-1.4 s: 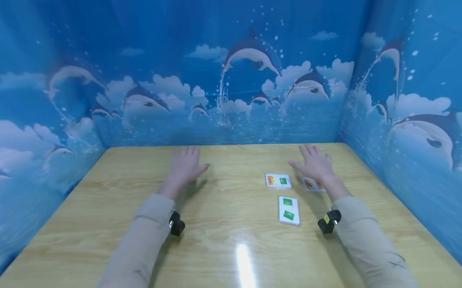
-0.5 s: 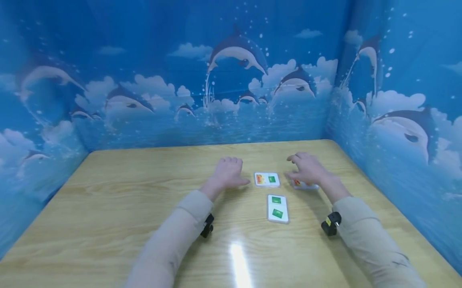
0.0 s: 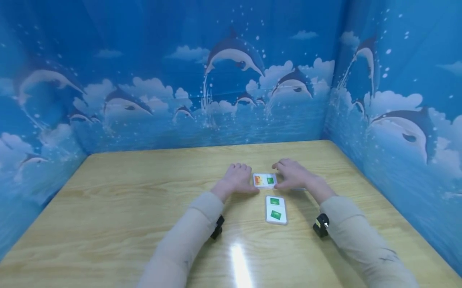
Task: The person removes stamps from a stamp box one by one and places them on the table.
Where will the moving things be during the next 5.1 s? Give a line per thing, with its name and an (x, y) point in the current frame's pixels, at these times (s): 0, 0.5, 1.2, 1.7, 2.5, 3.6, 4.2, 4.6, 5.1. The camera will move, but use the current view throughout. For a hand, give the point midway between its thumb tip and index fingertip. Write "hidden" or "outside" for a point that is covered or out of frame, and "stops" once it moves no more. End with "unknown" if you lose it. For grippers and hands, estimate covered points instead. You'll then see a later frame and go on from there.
right hand: (273, 177) (268, 179) (266, 182) (265, 183) (265, 182) (259, 182) stops

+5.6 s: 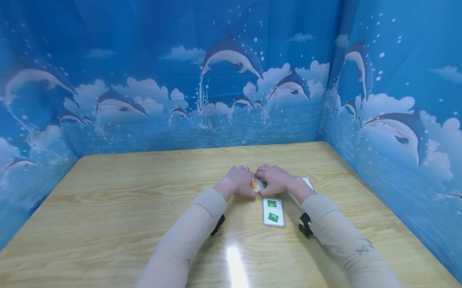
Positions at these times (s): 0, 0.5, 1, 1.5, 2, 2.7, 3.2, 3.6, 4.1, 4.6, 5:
clear plastic box lid: (261, 183) (261, 182) (263, 179) (268, 171) (268, 166) (259, 169) (258, 169) (258, 170) (262, 168) (272, 169) (272, 169)
right hand: (255, 184) (255, 183) (257, 180) (266, 171) (266, 166) (255, 168) (253, 170) (253, 170) (258, 169) (270, 168) (270, 168)

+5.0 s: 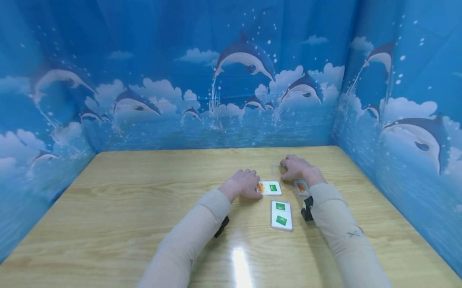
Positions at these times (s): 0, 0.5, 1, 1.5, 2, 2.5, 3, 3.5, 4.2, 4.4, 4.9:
green stamp: (273, 188) (273, 188) (273, 188) (273, 188) (273, 188) (273, 187) (275, 184) (275, 184) (276, 179) (273, 174) (264, 167)
right hand: (280, 170) (282, 165) (279, 166) (279, 173) (273, 183) (272, 184) (273, 183) (275, 183) (278, 176) (275, 171) (266, 165)

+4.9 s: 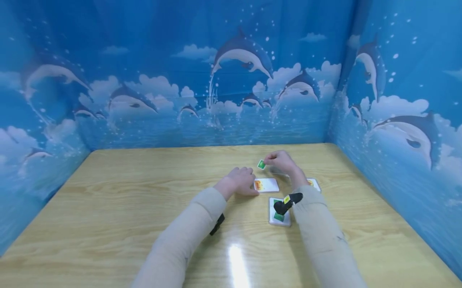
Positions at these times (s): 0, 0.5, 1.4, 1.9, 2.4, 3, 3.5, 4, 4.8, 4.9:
right hand: (264, 162) (258, 164) (258, 164) (259, 162) (262, 160) (263, 172) (261, 183) (260, 185) (263, 180) (264, 180)

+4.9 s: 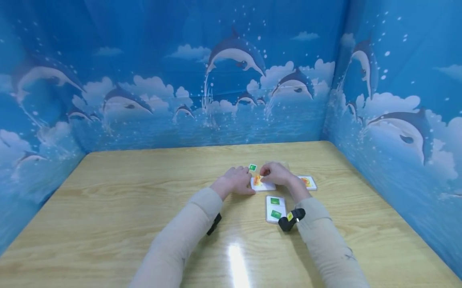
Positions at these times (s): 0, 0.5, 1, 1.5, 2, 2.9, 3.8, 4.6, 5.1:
orange and yellow stamp: (258, 180) (261, 177) (261, 167) (259, 159) (255, 156) (255, 159) stops
left hand: (252, 185) (252, 187) (252, 187) (252, 186) (251, 188) (251, 188) (253, 183) (267, 169) (272, 171)
right hand: (260, 178) (265, 174) (266, 165) (264, 159) (260, 157) (261, 159) (266, 156) (276, 161) (276, 166)

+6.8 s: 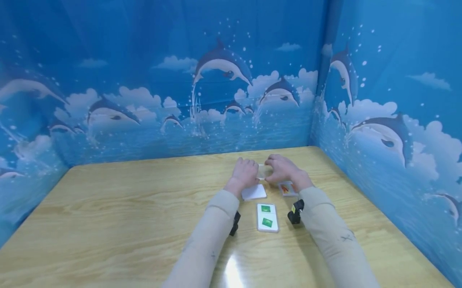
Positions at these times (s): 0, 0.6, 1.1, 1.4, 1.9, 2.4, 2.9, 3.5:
clear plastic box lid: (263, 172) (258, 174) (255, 175) (254, 176) (253, 180) (253, 188) (253, 191) (253, 192)
left hand: (257, 173) (255, 174) (250, 175) (250, 176) (247, 181) (248, 188) (246, 192) (247, 194)
right hand: (265, 171) (260, 174) (258, 175) (257, 176) (254, 180) (255, 186) (255, 189) (254, 192)

